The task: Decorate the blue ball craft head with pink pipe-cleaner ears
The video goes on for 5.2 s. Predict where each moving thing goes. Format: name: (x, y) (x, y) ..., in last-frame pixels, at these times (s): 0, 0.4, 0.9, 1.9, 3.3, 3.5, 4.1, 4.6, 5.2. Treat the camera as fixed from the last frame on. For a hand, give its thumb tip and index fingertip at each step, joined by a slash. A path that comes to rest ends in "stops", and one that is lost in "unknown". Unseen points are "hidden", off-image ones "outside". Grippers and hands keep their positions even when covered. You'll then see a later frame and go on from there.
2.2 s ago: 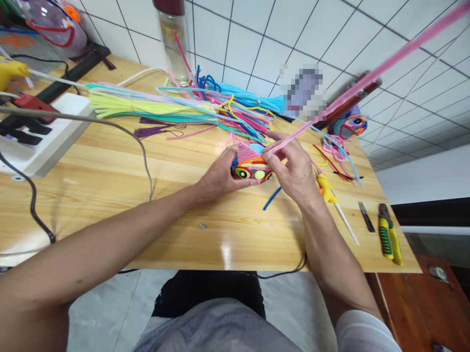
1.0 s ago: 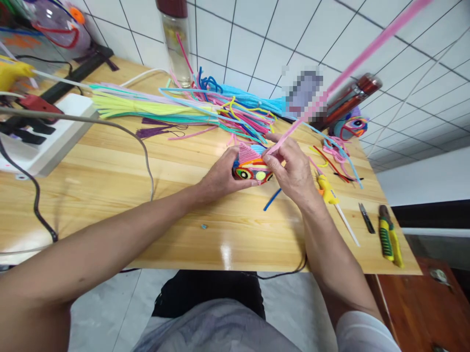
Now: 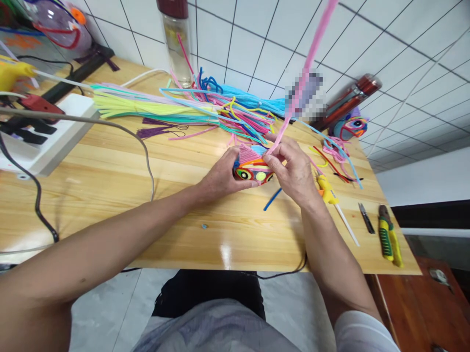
long pink pipe cleaner: (303, 80) (302, 82) (304, 79) (288, 80) (323, 78) (348, 65) (342, 19) (340, 22) (292, 73)
left hand: (259, 184)/(253, 155) (259, 184)/(253, 155) (259, 184)/(253, 154) (259, 184)/(252, 155) (260, 186)/(253, 150) (255, 175)/(246, 136) (273, 148)/(266, 153) (271, 143)/(266, 153) (287, 127)/(276, 135)
right hand: (263, 156)/(267, 163) (264, 155)/(266, 159) (265, 155)/(267, 161) (262, 156)/(264, 158) (264, 155)/(265, 160) (264, 156)/(264, 159) (261, 156)/(259, 152) (260, 155)/(261, 157) (262, 156)/(263, 159)

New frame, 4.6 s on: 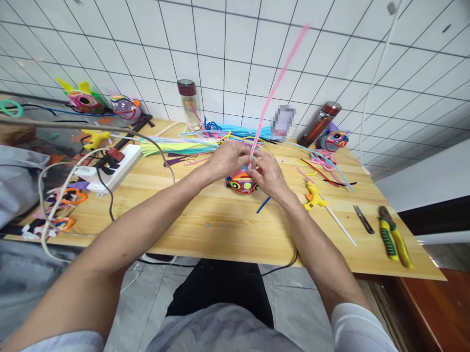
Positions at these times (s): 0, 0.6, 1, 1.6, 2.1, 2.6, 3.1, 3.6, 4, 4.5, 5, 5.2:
long pink pipe cleaner: (272, 91) (255, 117) (264, 101) (261, 103) (262, 100) (261, 100) (261, 100) (263, 98) (276, 100) (263, 99) (255, 99) (271, 96)
left hand: (250, 159)/(248, 166) (256, 148)/(252, 153) (263, 136)/(254, 140) (270, 99)/(263, 106) (273, 96)/(260, 105) (270, 93)/(260, 100) (265, 99)/(262, 105) (253, 119)/(264, 120) (268, 127)/(259, 135) (263, 124)/(255, 127) (259, 130)/(254, 130) (259, 140)/(257, 138)

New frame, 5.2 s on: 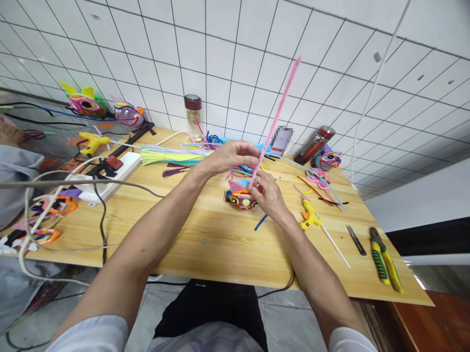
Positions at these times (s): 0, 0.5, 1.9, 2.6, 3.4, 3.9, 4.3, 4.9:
long pink pipe cleaner: (275, 122) (270, 125) (272, 122) (265, 129) (265, 130) (267, 131) (261, 128) (261, 126)
left hand: (263, 163)/(260, 158) (268, 163)/(258, 165) (265, 167)/(258, 164) (263, 174)/(259, 170) (266, 171)/(257, 171) (269, 166)/(258, 167) (266, 138)/(262, 153) (268, 96)/(267, 113)

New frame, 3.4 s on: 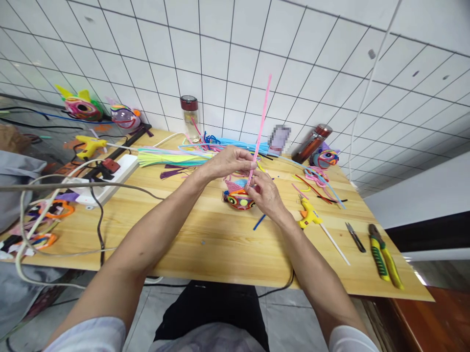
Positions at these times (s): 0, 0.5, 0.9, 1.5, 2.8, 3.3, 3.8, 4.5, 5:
left hand: (263, 170)/(254, 171) (265, 165)/(255, 167) (261, 137)/(259, 153) (262, 95)/(263, 112) (291, 77)/(287, 98) (300, 90)/(288, 105) (295, 81)/(285, 102) (295, 79)/(284, 102) (288, 77)/(281, 101)

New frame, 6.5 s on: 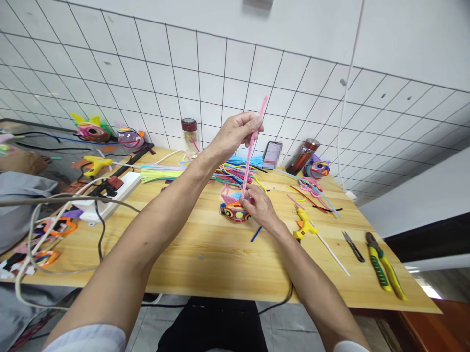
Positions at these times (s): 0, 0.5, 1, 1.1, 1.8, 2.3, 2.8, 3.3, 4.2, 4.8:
long pink pipe cleaner: (251, 147) (250, 146) (252, 145) (251, 145) (251, 146) (253, 146) (253, 146) (255, 146) (260, 142) (266, 129)
left hand: (268, 113)/(259, 131) (268, 112)/(260, 132) (259, 97)/(265, 122) (257, 98)/(265, 122) (262, 149)/(260, 145) (271, 110)/(261, 128) (269, 111)/(259, 127) (269, 112)/(263, 126) (284, 105)/(271, 123) (242, 123)/(239, 122)
right hand: (241, 199)/(244, 203) (241, 199)/(244, 203) (241, 199)/(243, 203) (241, 199)/(244, 203) (241, 199)/(244, 203) (240, 198)/(244, 204) (240, 198)/(243, 203) (253, 186)/(253, 185) (284, 88)/(285, 99) (274, 67)/(285, 85)

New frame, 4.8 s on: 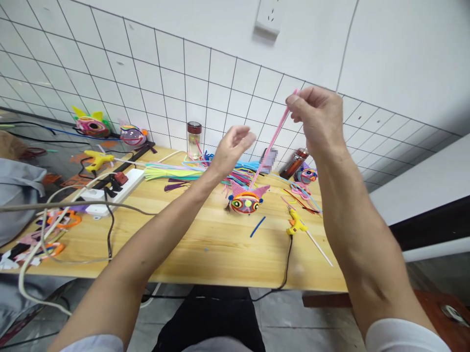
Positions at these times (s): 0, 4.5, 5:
left hand: (255, 133)/(250, 131) (244, 213)/(235, 183) (246, 214)/(239, 192)

